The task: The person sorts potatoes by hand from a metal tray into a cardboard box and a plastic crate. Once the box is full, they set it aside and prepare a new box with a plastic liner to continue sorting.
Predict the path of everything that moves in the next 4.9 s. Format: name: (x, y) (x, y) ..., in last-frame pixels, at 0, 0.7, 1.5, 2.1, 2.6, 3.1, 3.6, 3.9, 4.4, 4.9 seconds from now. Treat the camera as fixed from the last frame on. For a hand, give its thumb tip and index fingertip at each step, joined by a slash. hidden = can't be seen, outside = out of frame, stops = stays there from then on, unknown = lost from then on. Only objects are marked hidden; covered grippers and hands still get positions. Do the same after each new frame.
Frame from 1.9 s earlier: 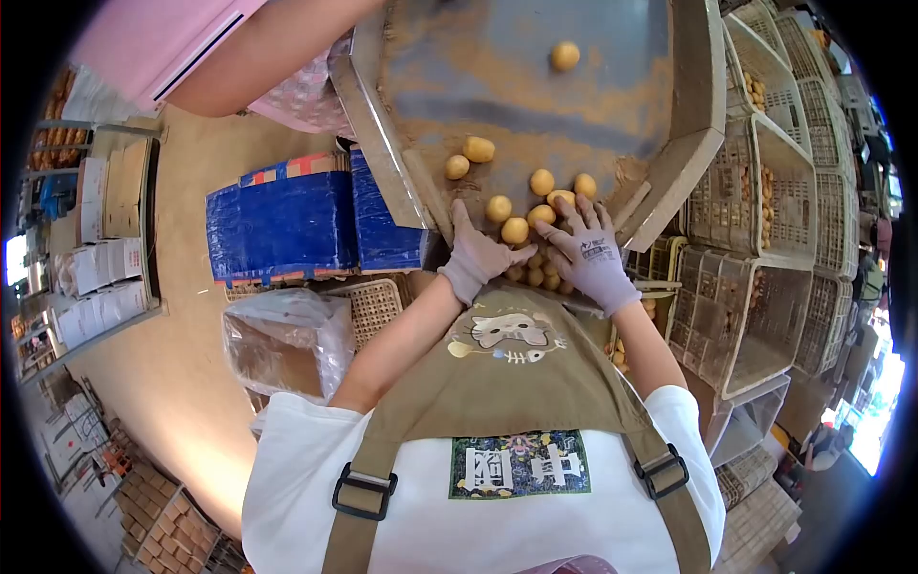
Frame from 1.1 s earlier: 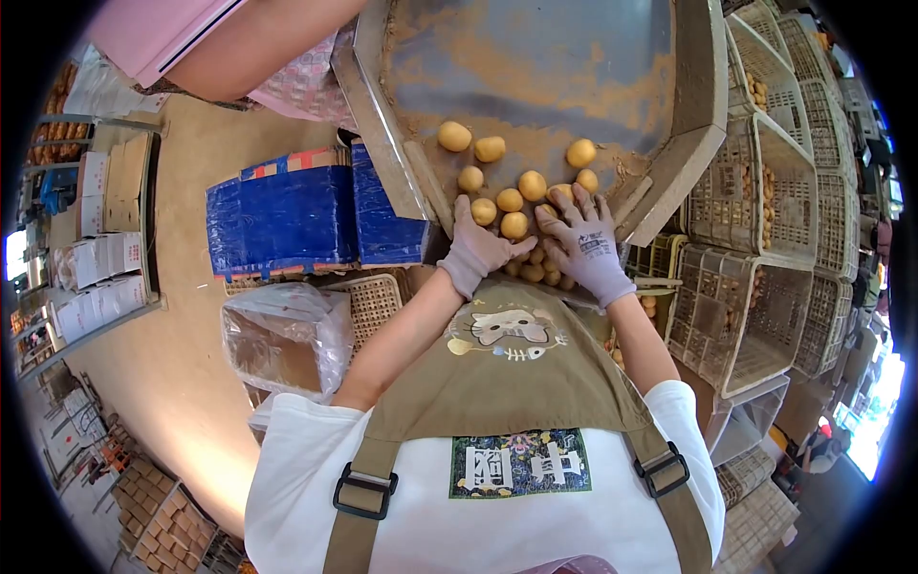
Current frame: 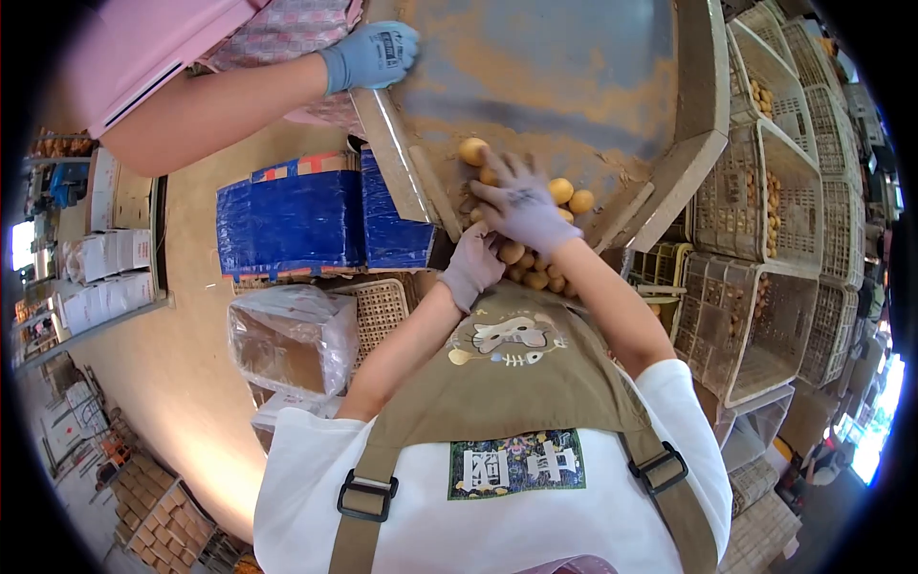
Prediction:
left hand: (490, 213)/(506, 208) (469, 187)/(514, 204) (478, 180)/(505, 227) (486, 168)/(503, 206) (499, 174)/(513, 197) (475, 180)/(494, 204) (461, 170)/(480, 190) (470, 177)/(492, 209) (465, 176)/(481, 206) (468, 181)/(489, 207)
right hand: (487, 205)/(477, 187) (543, 229)/(544, 194) (539, 232)/(543, 202) (535, 231)/(545, 211) (534, 227)/(549, 212) (533, 225)/(545, 207) stops

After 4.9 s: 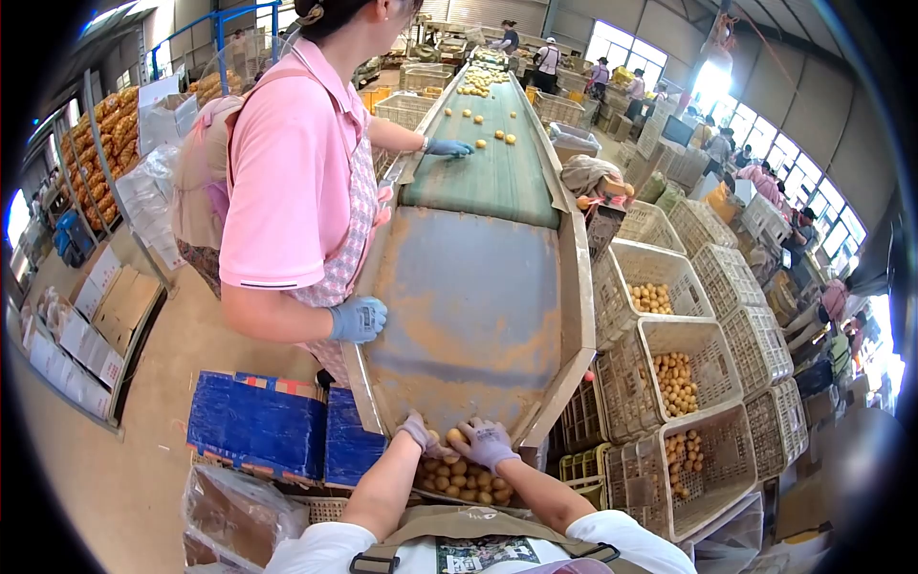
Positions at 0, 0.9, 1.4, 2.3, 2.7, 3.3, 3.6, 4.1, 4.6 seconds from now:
left hand: (411, 412)/(426, 432) (438, 454)/(442, 442) (444, 454)/(452, 429) (415, 414)/(435, 430) (417, 411)/(442, 423) (412, 405)/(436, 435) (414, 403)/(437, 438) (407, 400)/(426, 432) (404, 400)/(420, 428)

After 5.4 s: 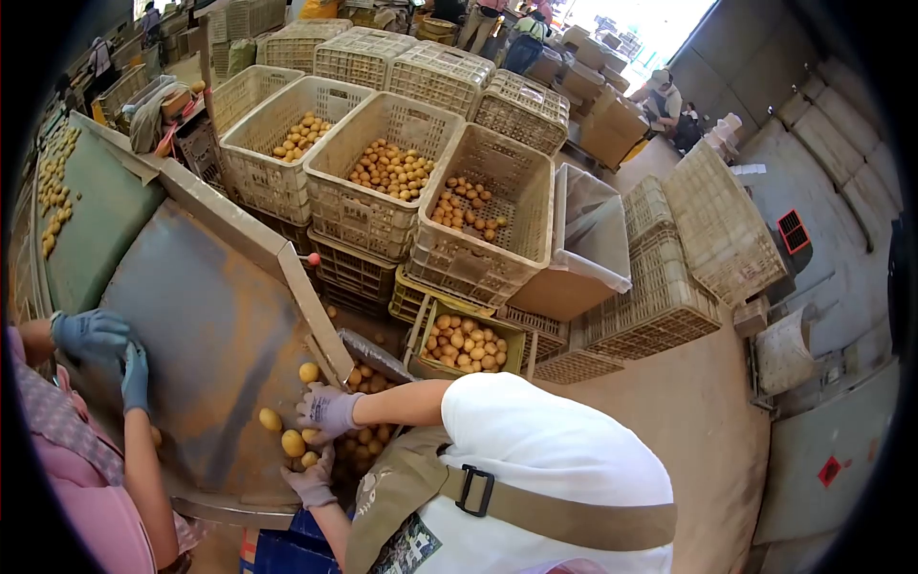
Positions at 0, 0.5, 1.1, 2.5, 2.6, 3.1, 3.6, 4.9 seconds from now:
right hand: (315, 440)/(312, 422) (307, 438)/(305, 423) (298, 422)/(285, 411) (415, 337)/(403, 320) (377, 392)/(357, 386) (343, 427)/(327, 425) (313, 463)/(301, 464) (299, 474)/(293, 462)

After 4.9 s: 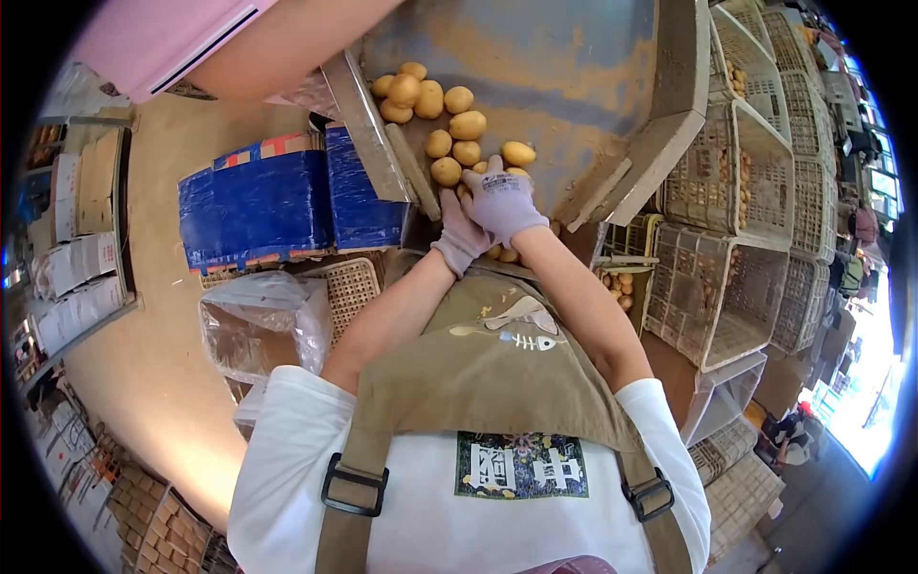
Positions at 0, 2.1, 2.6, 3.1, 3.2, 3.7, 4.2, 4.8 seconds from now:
left hand: (446, 175)/(493, 166) (504, 201)/(503, 167) (451, 168)/(502, 169) (505, 184)/(518, 172) (505, 185)/(518, 168) (454, 175)/(504, 162) (460, 177)/(513, 173) (456, 179)/(505, 172)
right hand: (465, 193)/(471, 179) (433, 166)/(439, 140) (632, 213)/(617, 194) (736, 319)/(732, 306) (661, 257)/(673, 240) (535, 244)/(534, 227) (543, 235)/(543, 216) (540, 236)/(540, 219)

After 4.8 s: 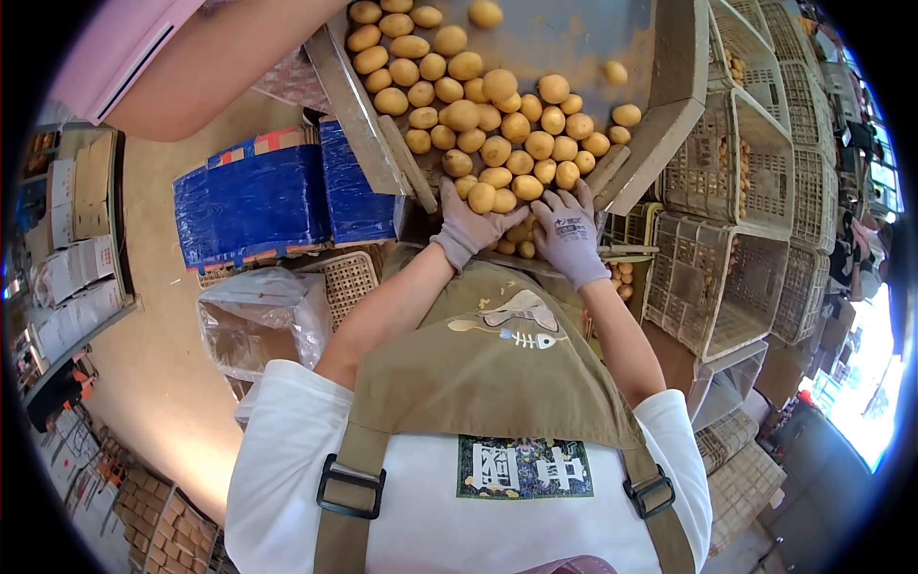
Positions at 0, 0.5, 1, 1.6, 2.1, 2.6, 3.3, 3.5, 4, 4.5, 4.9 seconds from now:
left hand: (452, 169)/(502, 161) (450, 167)/(502, 159) (479, 177)/(506, 161) (482, 175)/(506, 158) (465, 176)/(496, 157) (459, 171)/(497, 162) (459, 171)/(496, 161) (450, 170)/(497, 166) (471, 188)/(496, 173) (447, 172)/(496, 168) unknown
right hand: (539, 226)/(538, 209) (553, 185)/(552, 173) (560, 106)/(576, 88) (644, 131)/(648, 116) (610, 138)/(617, 130) (606, 146)/(608, 126) (596, 122)/(610, 116) (611, 138)/(609, 111) (546, 207)/(548, 180) (620, 123)/(631, 87) (619, 129)/(618, 95)

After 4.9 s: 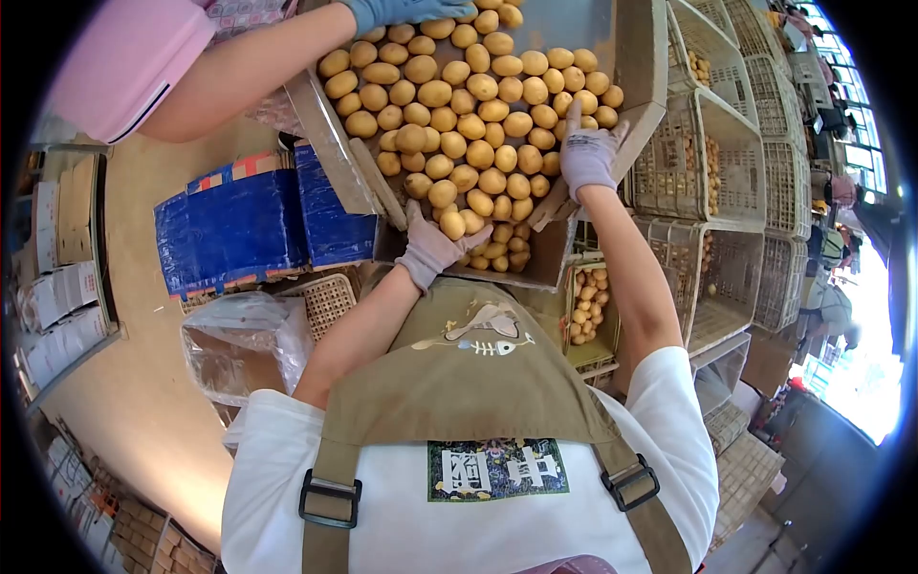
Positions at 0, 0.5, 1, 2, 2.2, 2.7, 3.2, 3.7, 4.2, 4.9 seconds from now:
right hand: (581, 139)/(579, 106) (598, 162)/(626, 122) (645, 258)/(658, 245) (488, 195)/(491, 157) (485, 218)/(484, 178) (487, 212)/(485, 177) (486, 213)/(479, 182) (493, 218)/(484, 176) (491, 219)/(485, 179) (496, 193)/(499, 180)

